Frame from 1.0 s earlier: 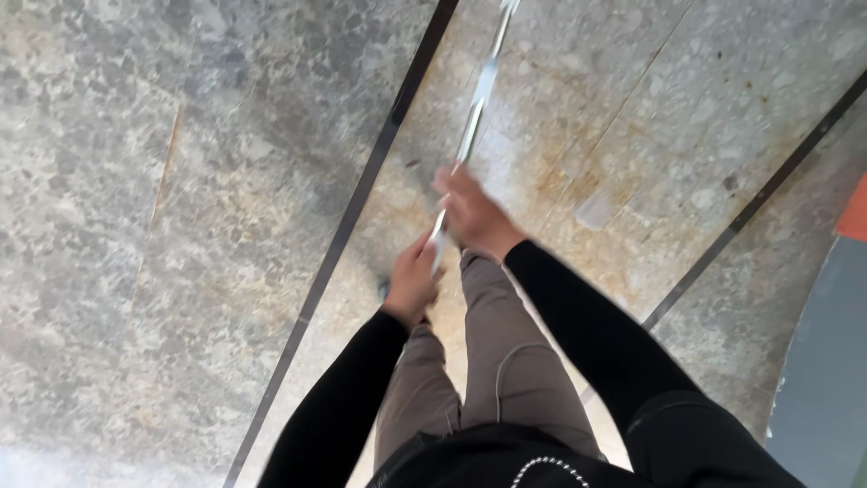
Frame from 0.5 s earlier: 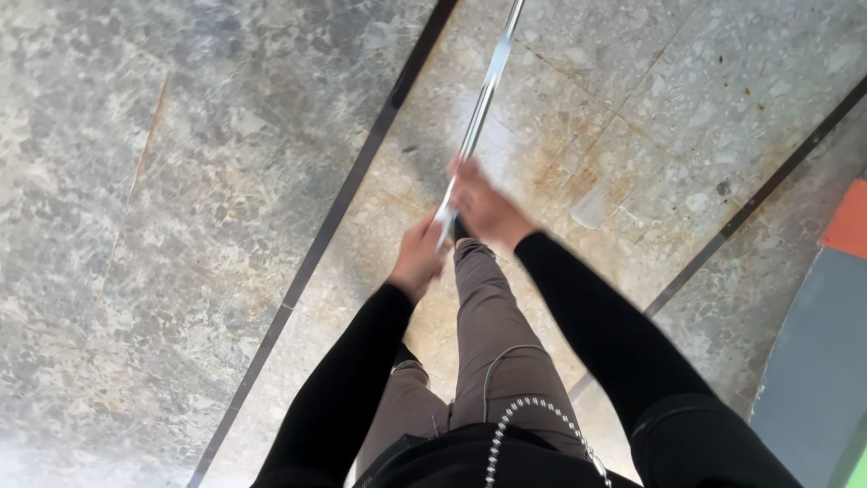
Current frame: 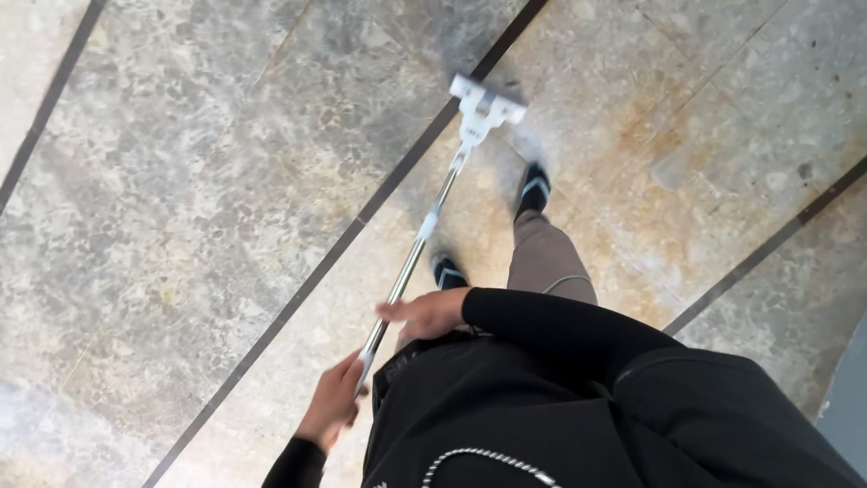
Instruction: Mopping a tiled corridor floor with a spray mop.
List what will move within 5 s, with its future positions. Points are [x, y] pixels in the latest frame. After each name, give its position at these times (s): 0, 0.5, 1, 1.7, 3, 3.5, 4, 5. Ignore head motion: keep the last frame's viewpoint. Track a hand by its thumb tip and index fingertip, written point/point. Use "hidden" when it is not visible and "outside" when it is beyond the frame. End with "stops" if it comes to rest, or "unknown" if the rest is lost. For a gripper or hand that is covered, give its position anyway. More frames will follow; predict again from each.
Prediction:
white mop with metal handle: [428, 228] [453, 180] [402, 273] [640, 29] [590, 184] [686, 140] [535, 336] [735, 210]
left hand: [361, 361]/[369, 349] [407, 279]/[414, 268] [325, 382]/[335, 365] [590, 123]/[589, 117] [521, 286]/[526, 271] [623, 244]/[629, 231] [460, 470]/[462, 443] [686, 288]/[677, 276]
right hand: [401, 333]/[376, 305] [413, 275]/[406, 253] [442, 308]/[439, 288] [570, 133]/[565, 113] [528, 272]/[522, 251] [621, 229]/[619, 208] [484, 432]/[464, 408] [680, 282]/[672, 261]

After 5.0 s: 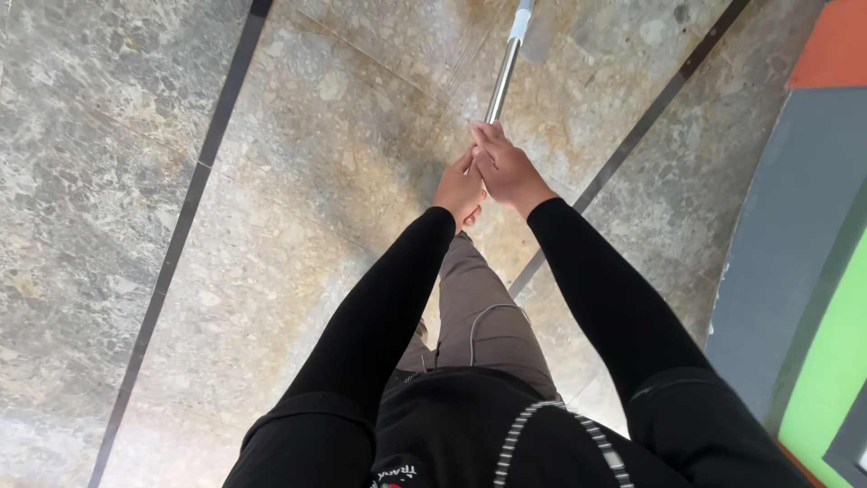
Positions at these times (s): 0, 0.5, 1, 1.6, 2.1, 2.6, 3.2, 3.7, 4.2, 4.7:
white mop with metal handle: [515, 43] [418, 266] [430, 278] [600, 83] [486, 313] [511, 341] [673, 164] [532, 365] [615, 300] [695, 247]
left hand: [476, 153]/[477, 143] [374, 378]/[378, 353] [391, 396]/[397, 373] [565, 207]/[562, 188] [430, 440]/[429, 413] [464, 463]/[462, 433] [611, 260]/[609, 239] [462, 487]/[459, 458] [554, 414]/[552, 389] [637, 342]/[632, 318]
right hand: [477, 150]/[472, 127] [383, 365]/[376, 334] [395, 382]/[389, 349] [560, 191]/[553, 171] [450, 415]/[434, 385] [460, 418]/[454, 398] [620, 253]/[607, 234] [491, 460]/[470, 435] [565, 374]/[555, 347] [643, 315]/[629, 291]

